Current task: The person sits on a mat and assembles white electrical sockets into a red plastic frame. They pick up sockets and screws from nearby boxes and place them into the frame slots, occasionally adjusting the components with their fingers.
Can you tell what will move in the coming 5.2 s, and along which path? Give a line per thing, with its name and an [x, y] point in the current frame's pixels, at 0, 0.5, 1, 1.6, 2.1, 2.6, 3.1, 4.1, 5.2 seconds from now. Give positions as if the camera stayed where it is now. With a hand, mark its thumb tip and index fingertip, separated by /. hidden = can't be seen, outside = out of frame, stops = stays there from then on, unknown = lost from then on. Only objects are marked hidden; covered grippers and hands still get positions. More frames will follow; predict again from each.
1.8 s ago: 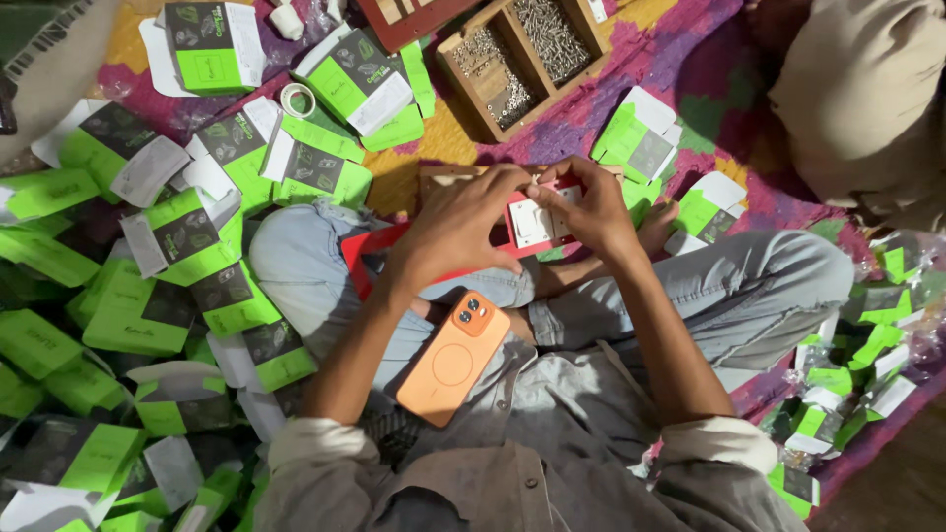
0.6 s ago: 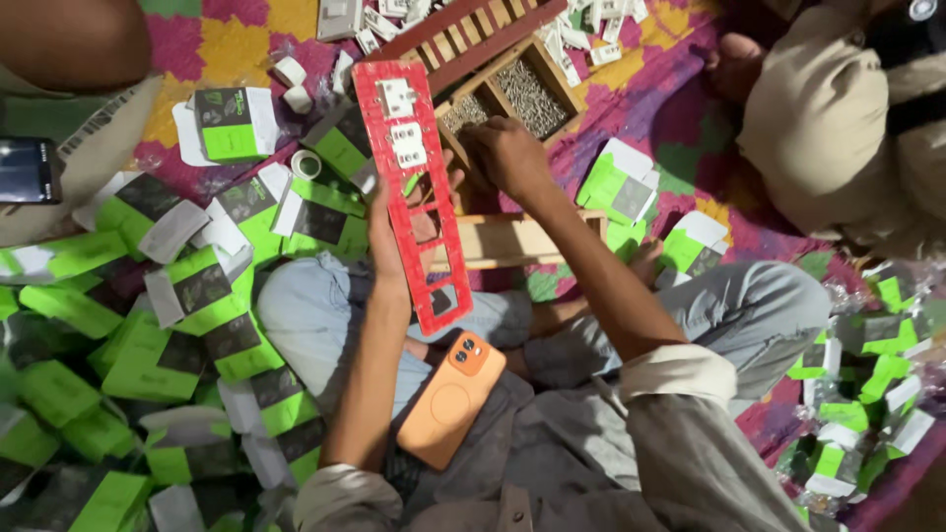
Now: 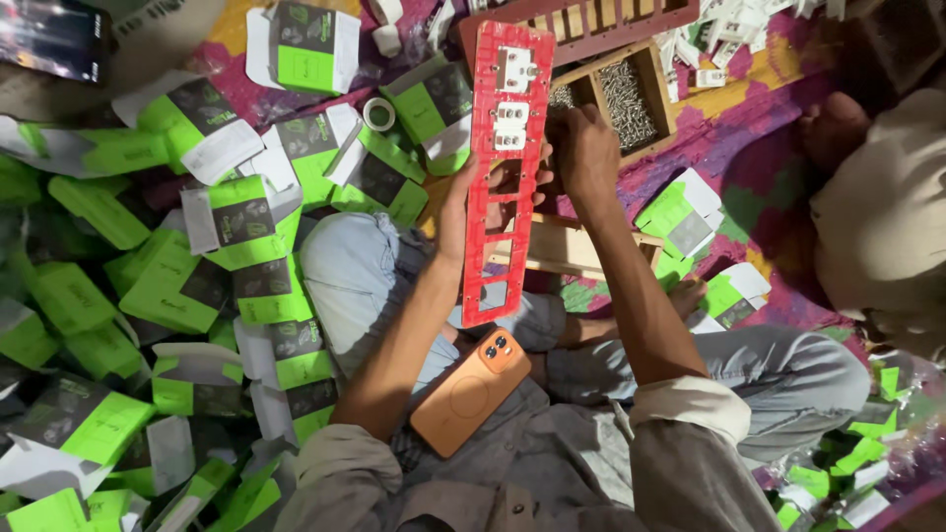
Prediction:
red plastic switchboard frame with white sockets: [501, 174] [509, 169] [505, 179] [555, 243] [627, 311] [674, 348] [680, 353] [676, 353] [656, 329]
left hand: [472, 158]/[530, 145] [486, 148]/[533, 134] [480, 155]/[536, 149] [532, 213]/[580, 201] [602, 297]/[643, 285] [652, 336]/[684, 299] [653, 344]/[689, 309] [637, 328]/[697, 300] [642, 340]/[646, 277]
right hand: [560, 124]/[556, 117] [564, 122]/[558, 115] [566, 136]/[564, 129] [640, 208]/[643, 199] [698, 301]/[707, 289] [697, 311]/[710, 301] [692, 313]/[710, 303] [684, 349]/[720, 303] [707, 358]/[727, 311]

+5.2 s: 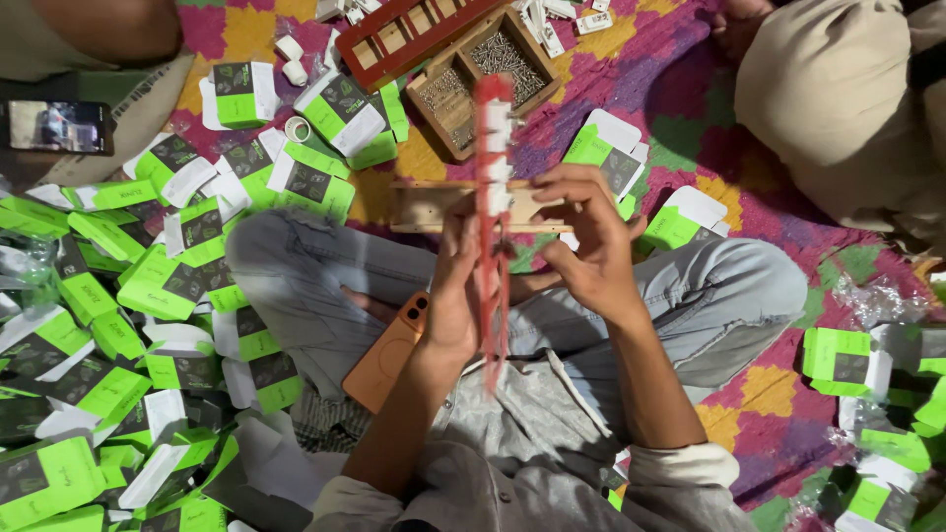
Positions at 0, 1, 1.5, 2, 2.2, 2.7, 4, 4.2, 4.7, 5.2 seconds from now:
red plastic switchboard frame with white sockets: [494, 232] [459, 195] [443, 183] [446, 186] [446, 188] [448, 192] [444, 207] [447, 213] stops
left hand: [463, 237]/[483, 189] [457, 154]/[452, 143] [449, 161]/[443, 145] [450, 157]/[443, 141] [449, 153]/[444, 140] [452, 152]/[446, 140] [443, 159]/[437, 142] [447, 161]/[440, 151] stops
right hand: [533, 244]/[544, 196] [515, 92]/[511, 69] [532, 92]/[523, 88] [536, 91]/[529, 74] [535, 110]/[530, 107] [486, 154]/[490, 150] [451, 186]/[447, 159] [443, 185]/[443, 163] [446, 189]/[449, 168] [443, 194]/[448, 176]

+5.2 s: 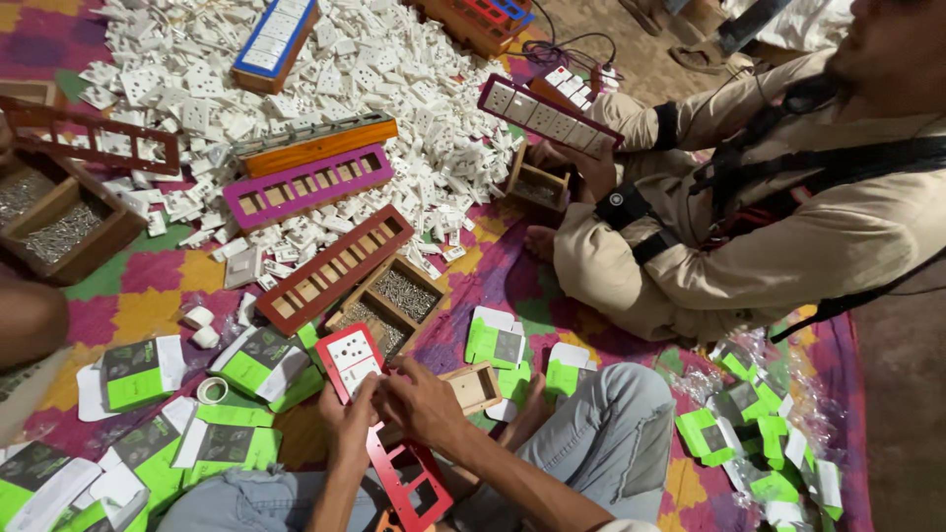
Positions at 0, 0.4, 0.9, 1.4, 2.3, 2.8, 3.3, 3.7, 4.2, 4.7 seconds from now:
left hand: [371, 379]/[361, 374] [372, 372]/[362, 365] [369, 372]/[356, 362] [356, 370]/[342, 362] [354, 369]/[349, 360] [352, 369]/[347, 359] [351, 369]/[347, 360] [362, 372]/[361, 362] stops
right hand: [381, 407]/[383, 388] [388, 372]/[392, 378] [385, 371]/[383, 385] [586, 226]/[682, 208] [375, 372]/[367, 381] [378, 370]/[372, 376] [378, 371]/[366, 375] [376, 362]/[382, 365] [377, 372]/[385, 370] [381, 368]/[382, 374]

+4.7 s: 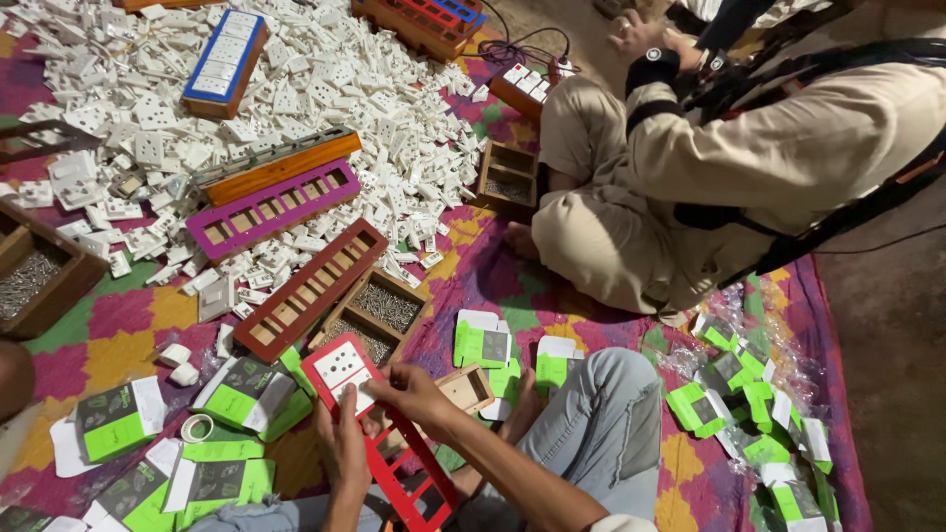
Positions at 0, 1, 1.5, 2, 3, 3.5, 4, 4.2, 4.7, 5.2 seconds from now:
red plastic switchboard frame with white sockets: [380, 434] [374, 437] [366, 433] [378, 428] [377, 418] [428, 432] [516, 465] [480, 380] [264, 338] [286, 350]
left hand: [346, 388]/[346, 380] [339, 390]/[328, 377] [345, 392]/[329, 377] [356, 389]/[344, 377] [335, 389]/[323, 385] [425, 477]/[390, 402] [437, 501]/[449, 439] [421, 455]/[394, 403] [268, 401]/[315, 367] [278, 402]/[323, 371]
right hand: [370, 383]/[372, 389] [371, 392]/[366, 390] [371, 396]/[372, 399] [365, 379]/[367, 385] [402, 382]/[389, 395] [457, 416]/[437, 405] [527, 432]/[504, 434] [544, 324]/[525, 339] [374, 355]/[367, 350] [361, 345]/[353, 340]

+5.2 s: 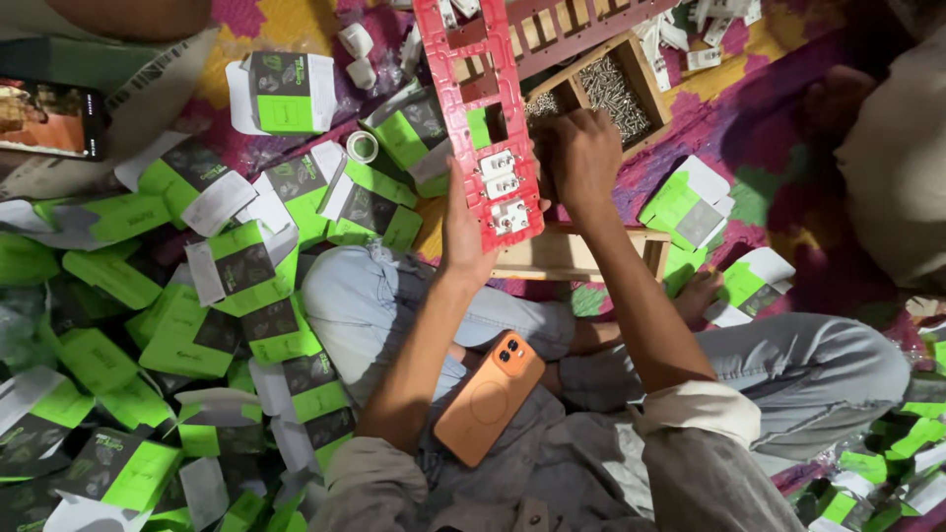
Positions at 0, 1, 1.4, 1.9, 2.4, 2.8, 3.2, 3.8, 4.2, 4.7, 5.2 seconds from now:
red plastic switchboard frame with white sockets: [477, 103] [466, 86] [517, 133] [602, 204] [617, 219] [626, 223] [642, 232] [623, 225] [647, 234] [645, 236] [639, 240]
left hand: [448, 165]/[505, 151] [444, 160]/[500, 146] [479, 204]/[537, 198] [541, 277]/[595, 266] [557, 295]/[608, 278] [565, 300]/[614, 282] [575, 308]/[624, 289] [562, 300]/[622, 283] [580, 309]/[629, 288] [577, 311]/[632, 289] [570, 315]/[624, 291]
right hand: [553, 135]/[547, 123] [560, 136]/[561, 119] [606, 202]/[612, 200] [650, 302]/[655, 285] [651, 319]/[665, 308] [654, 319]/[669, 314] [654, 316]/[677, 317] [661, 340]/[668, 308] [659, 324]/[671, 313] [683, 378]/[684, 331] [648, 372]/[672, 344]

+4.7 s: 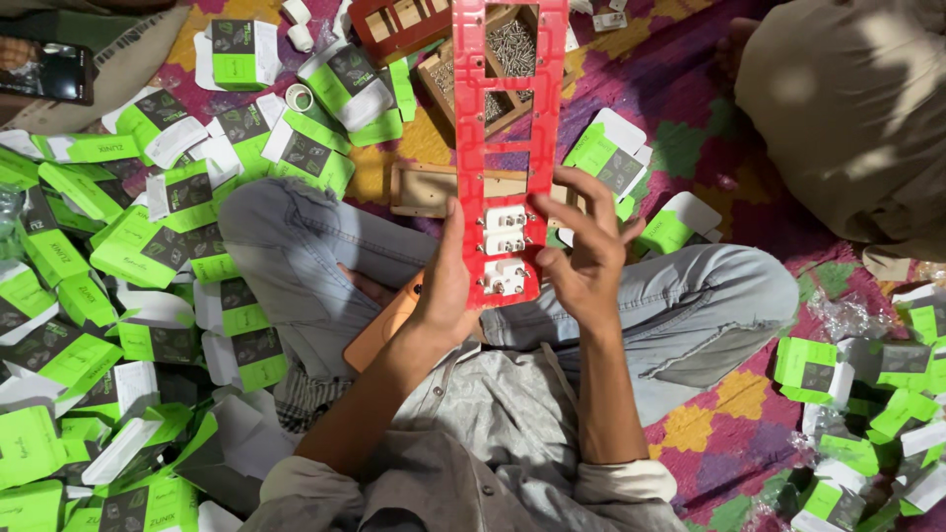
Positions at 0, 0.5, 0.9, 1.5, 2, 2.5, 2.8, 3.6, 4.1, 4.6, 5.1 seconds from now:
red plastic switchboard frame with white sockets: [507, 136] [501, 138] [506, 139] [503, 138] [511, 124] [551, 177] [551, 197] [568, 130] [434, 107] [384, 103] [386, 104]
left hand: [447, 203]/[512, 196] [439, 206]/[503, 198] [441, 204]/[509, 197] [440, 207]/[508, 202] [458, 212]/[494, 202] [496, 223]/[462, 145] [489, 224]/[488, 169] [481, 179]/[488, 163] [458, 164]/[470, 157] [407, 134]/[425, 125] [404, 136]/[428, 127]
right hand: [532, 253]/[542, 218] [517, 263]/[539, 237] [514, 267]/[535, 214] [510, 266]/[534, 225] [518, 245]/[536, 210] [546, 207]/[555, 173] [550, 223]/[558, 191] [575, 182]/[574, 174] [526, 113]/[532, 111] outside outside

